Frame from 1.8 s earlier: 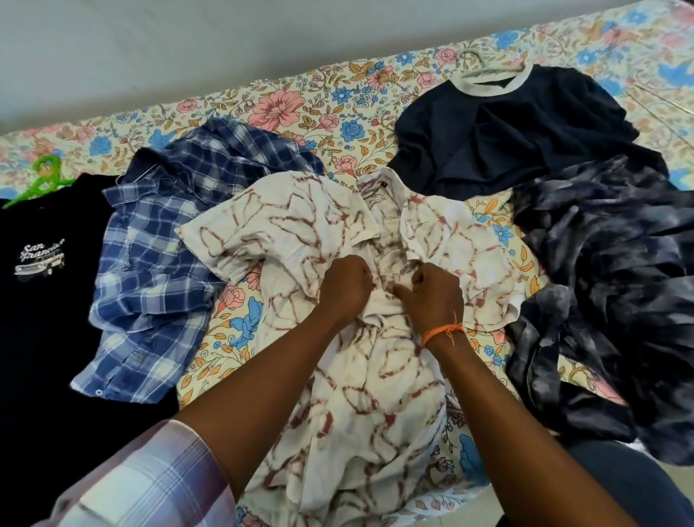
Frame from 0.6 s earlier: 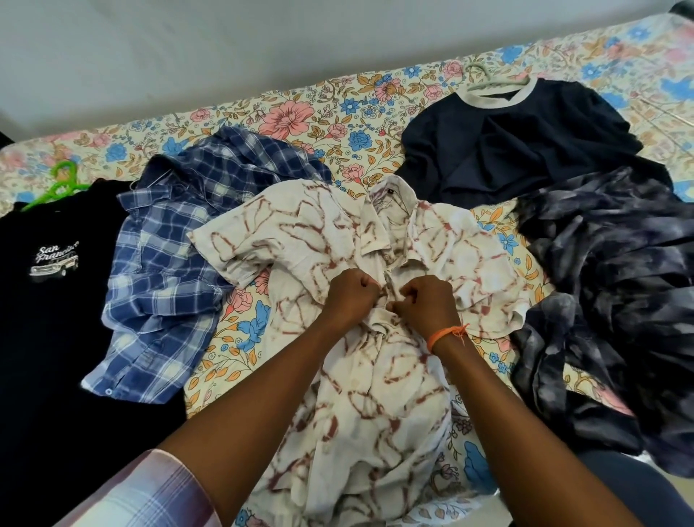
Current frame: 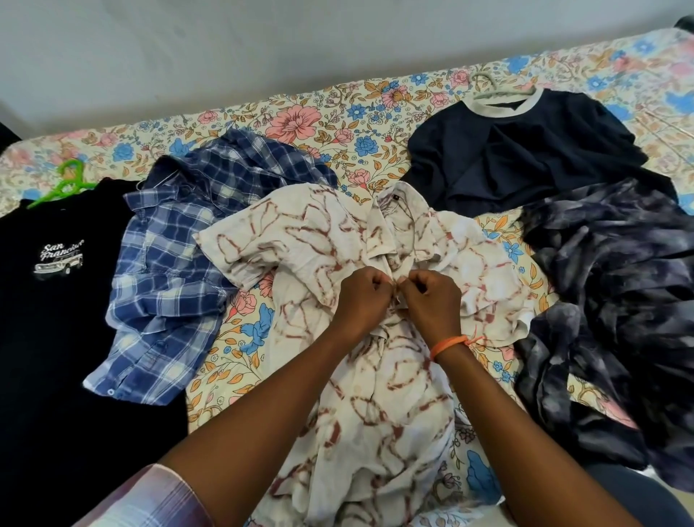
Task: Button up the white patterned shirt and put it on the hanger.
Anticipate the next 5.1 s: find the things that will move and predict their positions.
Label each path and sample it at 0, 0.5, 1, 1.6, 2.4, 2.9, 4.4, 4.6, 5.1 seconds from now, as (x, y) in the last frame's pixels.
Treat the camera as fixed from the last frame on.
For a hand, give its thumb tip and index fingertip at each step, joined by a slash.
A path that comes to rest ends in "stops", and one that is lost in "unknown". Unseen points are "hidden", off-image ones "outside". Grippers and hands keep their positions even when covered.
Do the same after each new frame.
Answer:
white patterned shirt: (371, 342) (372, 342) (370, 342) (374, 342) (375, 345) (356, 310) (361, 295) stops
wire hanger: (670, 133) (670, 133) (670, 133) (670, 133) (670, 133) hidden hidden (600, 189) (463, 276)
left hand: (386, 283)/(391, 293) (386, 277)/(393, 284) (383, 278)/(389, 287) (387, 277)/(390, 293) (395, 284)/(395, 301) (439, 302)/(454, 294) (540, 240)/(538, 256) (577, 196)/(575, 221) (429, 314)/(443, 306)
right hand: (406, 281)/(410, 299) (402, 279)/(400, 288) (396, 287)/(392, 287) (398, 290)/(396, 290) (411, 288)/(406, 295) (490, 274)/(489, 281) outside (612, 247)/(586, 261) (507, 270)/(528, 267)

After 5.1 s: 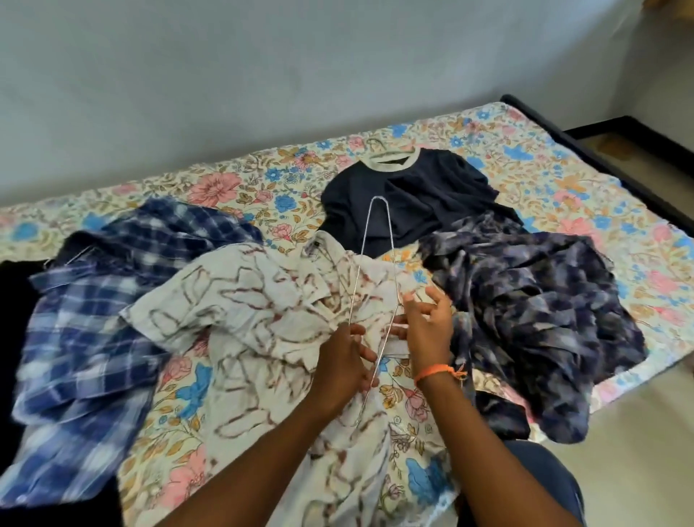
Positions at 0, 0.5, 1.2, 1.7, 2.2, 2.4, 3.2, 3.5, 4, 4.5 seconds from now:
white patterned shirt: (293, 359) (308, 362) (303, 373) (287, 340) (265, 315) (266, 329) (241, 266) (269, 212) (302, 218) (261, 255)
wire hanger: (374, 304) (382, 312) (409, 256) (331, 131) (258, 157) hidden hidden hidden hidden hidden
left hand: (353, 342)/(364, 332) (349, 270)/(335, 290) (280, 240)/(292, 241) (218, 147)/(237, 132) (85, 62)/(112, 48) (125, 93)/(149, 84) outside (184, 206)/(184, 189) (114, 273)/(124, 292) (75, 133)/(4, 93)
right hand: (406, 294)/(423, 289) (410, 303)/(407, 320) (437, 262)/(434, 276) (365, 148)/(368, 146) (312, 214)/(296, 188) (301, 241)/(290, 227) outside outside outside outside

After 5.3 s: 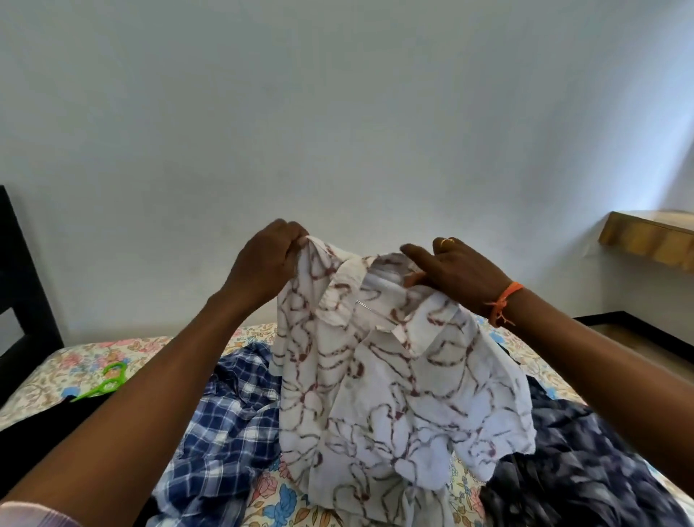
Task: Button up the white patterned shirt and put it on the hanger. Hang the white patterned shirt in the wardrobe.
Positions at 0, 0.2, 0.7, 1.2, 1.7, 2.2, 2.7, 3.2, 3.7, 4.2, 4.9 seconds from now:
white patterned shirt: (390, 386) (392, 386) (405, 382) (412, 382) (397, 400) (386, 404) (423, 426) (444, 340) (439, 329) (430, 341) (586, 137)
wire hanger: (396, 277) (394, 257) (398, 253) (417, 249) (415, 264) (421, 279) (424, 330) (439, 279) (430, 255) (419, 295) (560, 32)
left hand: (301, 238)/(302, 245) (279, 241)/(285, 245) (381, 339)/(373, 342) (343, 321)/(316, 306) (347, 265)/(340, 272) (358, 278)/(362, 278) (372, 336)/(364, 340) (397, 312)/(366, 300) (357, 302)/(336, 284) (387, 292)/(356, 317) outside/(560, 16)
right hand: (411, 273)/(412, 252) (404, 251)/(426, 254) (387, 244)/(403, 227) (407, 228)/(427, 226) (397, 244)/(416, 238) (473, 300)/(476, 312) (470, 349)/(486, 354) (496, 286)/(519, 304) (498, 263)/(532, 281) (461, 296)/(486, 318) (642, 31)/(665, 79)

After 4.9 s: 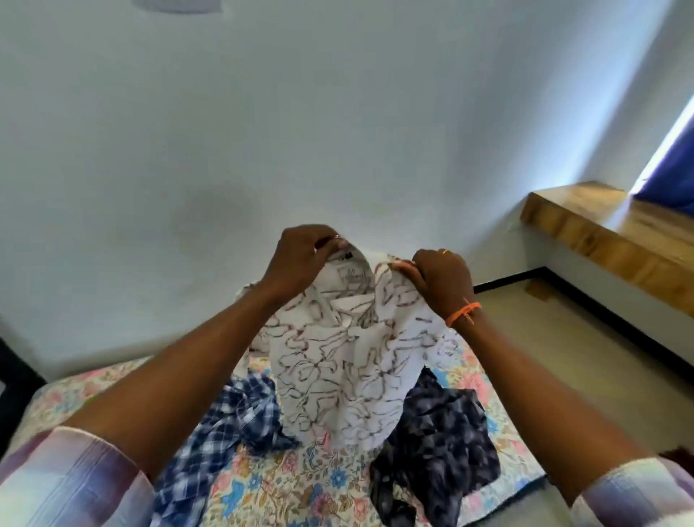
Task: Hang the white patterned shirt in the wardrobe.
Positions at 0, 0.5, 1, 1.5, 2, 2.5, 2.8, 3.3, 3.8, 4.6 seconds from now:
white patterned shirt: (342, 359) (487, 377) outside outside outside outside outside outside outside outside
wire hanger: (345, 255) (517, 244) outside outside outside outside outside outside outside outside
maroon plastic chair: (575, 456) (575, 456) (575, 456) (575, 456) outside outside outside outside outside outside
left hand: (343, 242)/(342, 247) (519, 205)/(521, 217) outside outside outside outside outside outside outside unknown
right hand: (396, 259)/(423, 276) (626, 288)/(638, 305) outside outside outside outside outside outside outside outside

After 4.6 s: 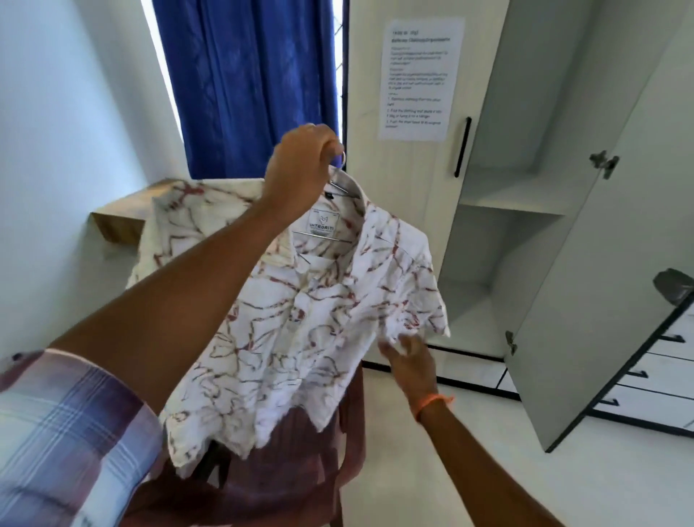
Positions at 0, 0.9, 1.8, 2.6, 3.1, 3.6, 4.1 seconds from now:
white patterned shirt: (293, 321) (479, 205) (551, 173) (527, 175) (493, 206) (479, 172) (520, 87)
wire hanger: (334, 187) (494, 106) (580, 71) (515, 81) (479, 85) (498, 40) outside
wardrobe door with paper notice: (412, 163) (412, 163) (470, 103) (432, 137) (377, 160) (359, 102) (359, 102)
left hand: (329, 141)/(335, 158) (492, 74)/(491, 82) (496, 80)/(491, 88) (429, 103)/(441, 104) (365, 115)/(365, 108) (429, 100)/(422, 90) (508, 34)/(504, 9)
right hand: (376, 343)/(390, 343) (535, 116)/(539, 118) (625, 80)/(629, 86) (563, 87)/(568, 96) (526, 88)/(534, 95) (546, 47)/(547, 55) outside

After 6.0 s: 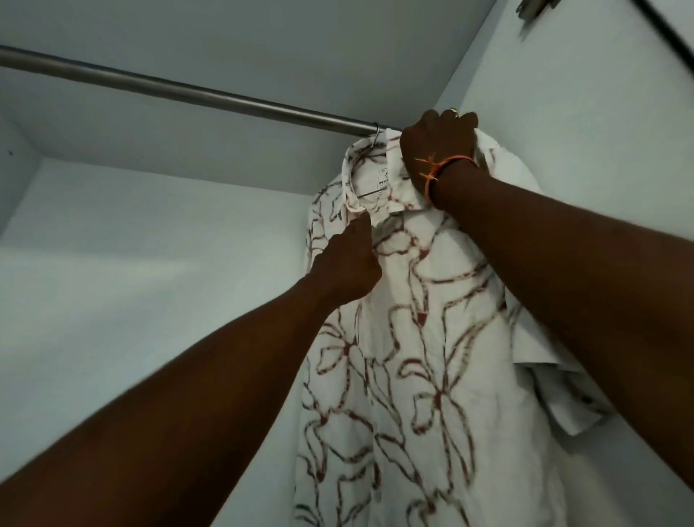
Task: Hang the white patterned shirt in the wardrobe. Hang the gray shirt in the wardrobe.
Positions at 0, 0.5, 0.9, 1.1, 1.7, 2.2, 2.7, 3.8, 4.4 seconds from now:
white patterned shirt: (412, 353) (431, 394) (479, 429) (479, 429) hidden hidden hidden hidden hidden
left hand: (374, 256)/(365, 208) (372, 279)/(357, 232) (309, 501)/(288, 409) unknown
right hand: (418, 138)/(420, 139) (431, 182)/(433, 160) (432, 499)/(453, 455) outside unknown

